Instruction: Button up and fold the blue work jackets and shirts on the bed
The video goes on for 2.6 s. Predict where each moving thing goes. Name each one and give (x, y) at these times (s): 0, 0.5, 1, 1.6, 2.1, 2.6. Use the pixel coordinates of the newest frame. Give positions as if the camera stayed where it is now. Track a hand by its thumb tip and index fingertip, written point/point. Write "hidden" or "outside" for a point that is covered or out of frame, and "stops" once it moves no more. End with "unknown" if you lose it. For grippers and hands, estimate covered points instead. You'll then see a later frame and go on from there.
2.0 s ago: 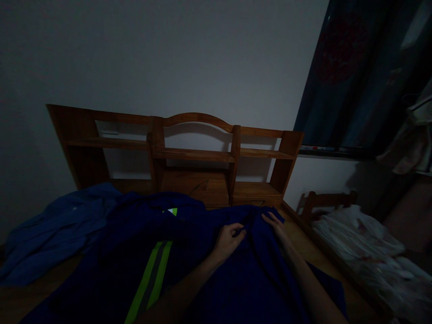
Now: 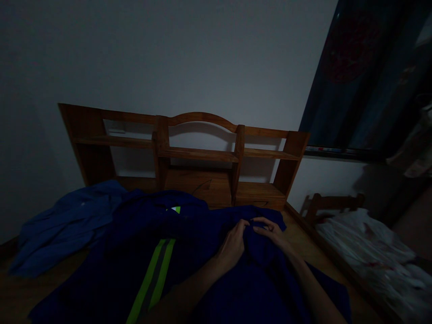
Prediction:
right hand: (256, 229)/(254, 222) (254, 230)/(257, 232) unknown

